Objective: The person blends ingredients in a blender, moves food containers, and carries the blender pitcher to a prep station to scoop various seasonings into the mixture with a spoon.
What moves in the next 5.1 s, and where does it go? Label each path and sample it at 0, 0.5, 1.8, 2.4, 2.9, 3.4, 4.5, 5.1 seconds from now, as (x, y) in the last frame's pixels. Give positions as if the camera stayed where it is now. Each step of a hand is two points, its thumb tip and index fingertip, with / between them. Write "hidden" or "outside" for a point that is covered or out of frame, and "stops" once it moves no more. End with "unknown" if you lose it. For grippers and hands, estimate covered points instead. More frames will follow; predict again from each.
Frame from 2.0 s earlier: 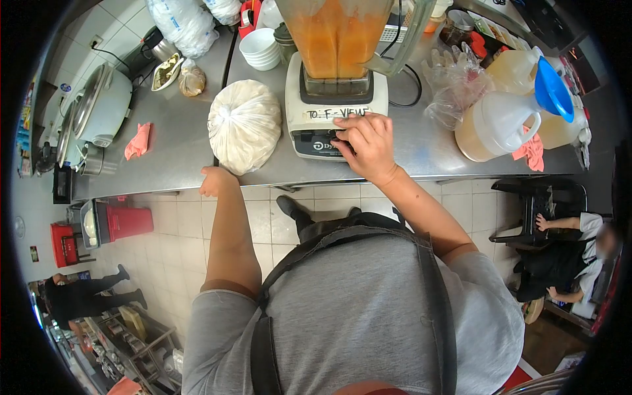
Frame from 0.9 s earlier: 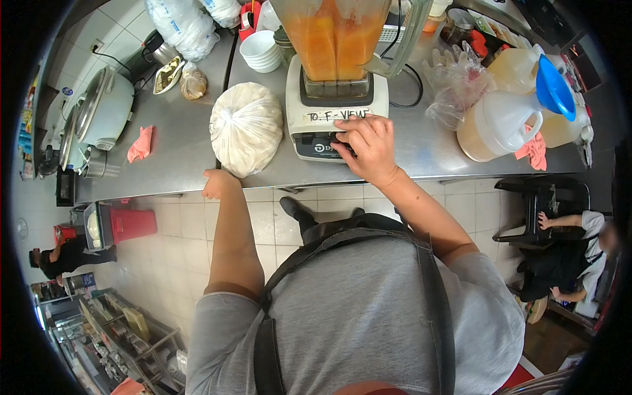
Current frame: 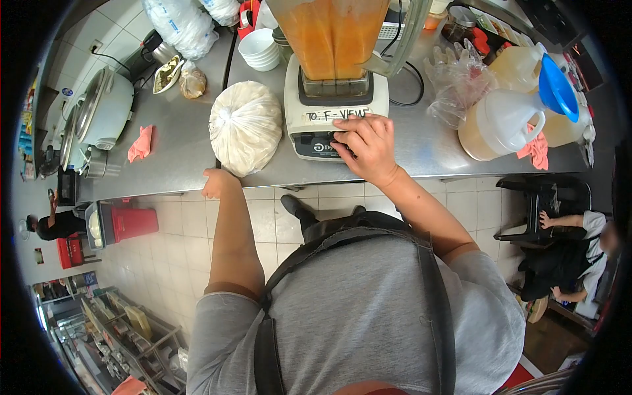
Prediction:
right hand: (340, 142)/(343, 136) (349, 144)/(341, 135) (337, 149)/(328, 137) (341, 148)/(331, 136) (339, 149)/(330, 137) (342, 148)/(331, 136) (310, 174)/(307, 151) (323, 161)/(321, 141)

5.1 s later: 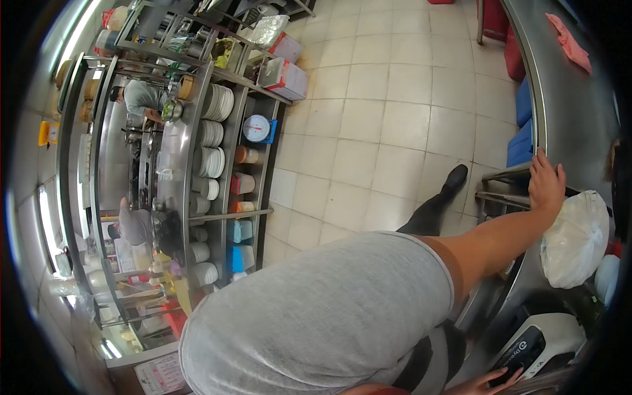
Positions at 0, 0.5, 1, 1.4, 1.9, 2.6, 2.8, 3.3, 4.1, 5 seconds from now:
left hand: (554, 164)/(537, 147) (555, 165)/(538, 147) (558, 164)/(539, 148) (560, 165)/(540, 149) (564, 169)/(543, 159) (568, 175)/(545, 163) (568, 177)/(546, 166) (544, 160)/(532, 162) (366, 142)/(364, 145) (397, 125)/(392, 124)
right hand: (510, 369)/(522, 371) (510, 370)/(520, 374) (513, 366)/(523, 367) (506, 366)/(524, 364) (506, 362)/(535, 366) (507, 364)/(530, 360) (505, 365)/(530, 363) unknown

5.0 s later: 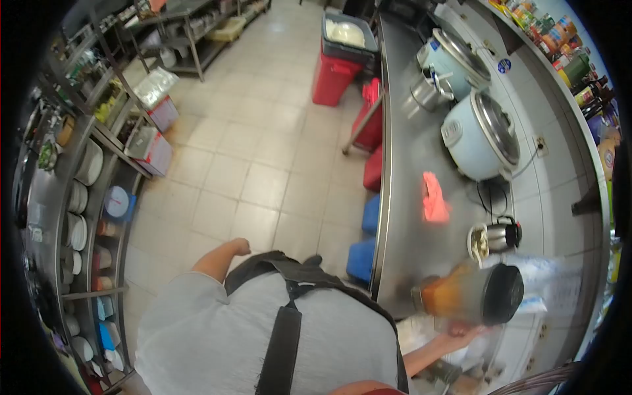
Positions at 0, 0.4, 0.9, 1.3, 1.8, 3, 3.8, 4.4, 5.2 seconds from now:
clear blender pitcher with orange mixture: (458, 295) (457, 271) (445, 263) (444, 253) (460, 239) (460, 226) (467, 236) (453, 251) (460, 262)
black blender lid: (503, 293) (491, 270) (491, 249) (502, 239) (444, 156) hidden (422, 151) stops
left hand: (250, 252)/(245, 248) (426, 220)/(447, 194) (475, 256)/(511, 250) (511, 224)/(526, 223) (447, 162)/(464, 147) (425, 199)/(433, 197) (425, 207)/(431, 203) (291, 133)/(287, 130) (238, 142)/(239, 140)
right hand: (483, 323)/(469, 329) (475, 289)/(463, 296) (462, 273)/(452, 270) (454, 275)/(451, 279) (463, 260)/(451, 266) (470, 253)/(464, 254) (462, 263)/(457, 257) (462, 272)/(453, 270) (474, 276)/(468, 280)

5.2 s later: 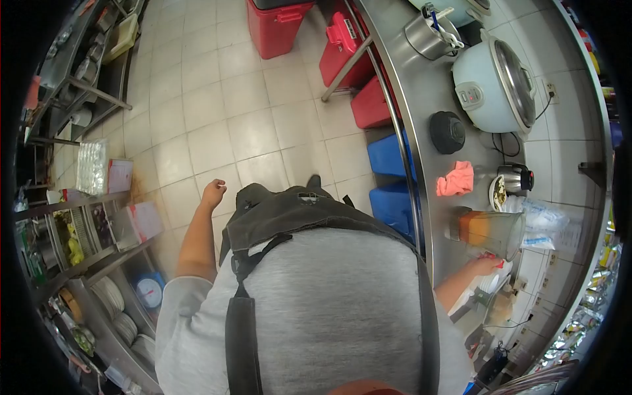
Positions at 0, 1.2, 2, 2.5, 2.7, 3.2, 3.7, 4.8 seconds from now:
clear blender pitcher with orange mixture: (488, 231) hidden (488, 137) stops
left hand: (224, 186)/(222, 182) (178, 168)/(180, 172) outside outside outside (206, 29)/(204, 32) outside outside
right hand: (502, 256)/(497, 255) outside outside outside outside outside outside outside

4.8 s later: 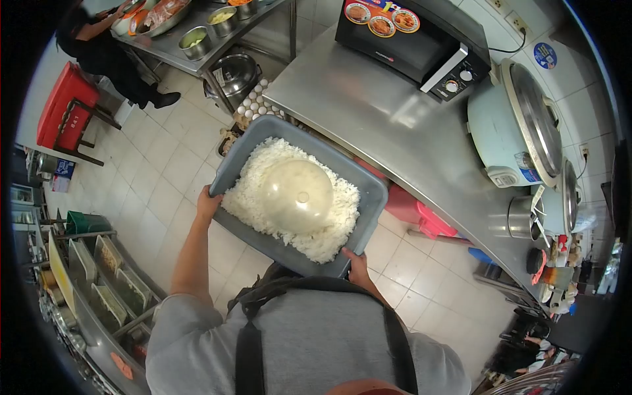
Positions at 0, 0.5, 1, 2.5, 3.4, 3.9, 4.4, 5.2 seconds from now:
gray tub of rice with upturned bowl: (298, 197) (289, 225) (283, 187) (389, 124) stops
red plastic bin lid: (359, 243) (359, 243) hidden (261, 219) (212, 29) (430, 9) (433, 5) outside
red plastic bin: (360, 242) (360, 242) (360, 242) (360, 242) (300, 203) stops
left hand: (222, 194)/(213, 182) (201, 226)/(202, 220) (147, 205)/(146, 180) (199, 240)/(201, 233) (83, 143)/(91, 125) outside outside (192, 264)/(190, 258)
right hand: (344, 247)/(347, 240) (372, 252)/(372, 243) (413, 253)/(422, 226) (320, 246)/(327, 230) (345, 259)/(345, 246) (359, 312)/(363, 307) (377, 283)/(377, 279) (341, 201)/(354, 189)

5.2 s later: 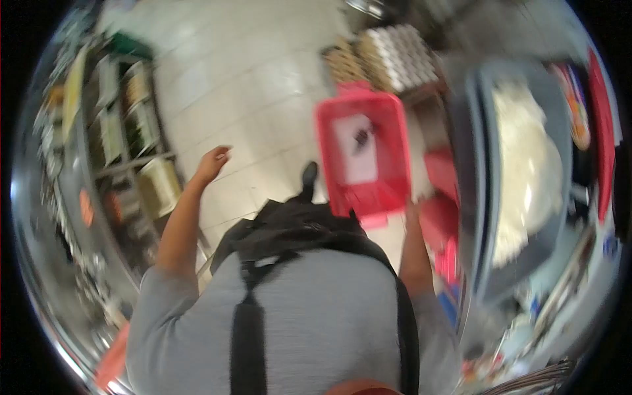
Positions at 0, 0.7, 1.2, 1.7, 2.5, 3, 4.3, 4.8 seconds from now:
clear blender pitcher with orange mixture: (472, 381) (472, 381) (472, 381) (472, 381) (472, 381) (474, 379) (476, 348) (298, 193)
red plastic bin: (362, 155) (363, 148) (376, 158) stops
left hand: (227, 155)/(228, 146) (208, 205)/(206, 197) (249, 198)/(249, 191) (331, 190)/(335, 185) (334, 288)/(334, 282) (358, 337)/(356, 334) (275, 311)/(274, 302) (252, 353)/(253, 353)
right hand: (406, 192)/(422, 190) (385, 192)/(391, 185) (392, 227)/(403, 222) (398, 273)/(401, 271) (422, 356)/(417, 357) (468, 387)/(470, 385) (466, 380)/(479, 365) (332, 250)/(327, 258)

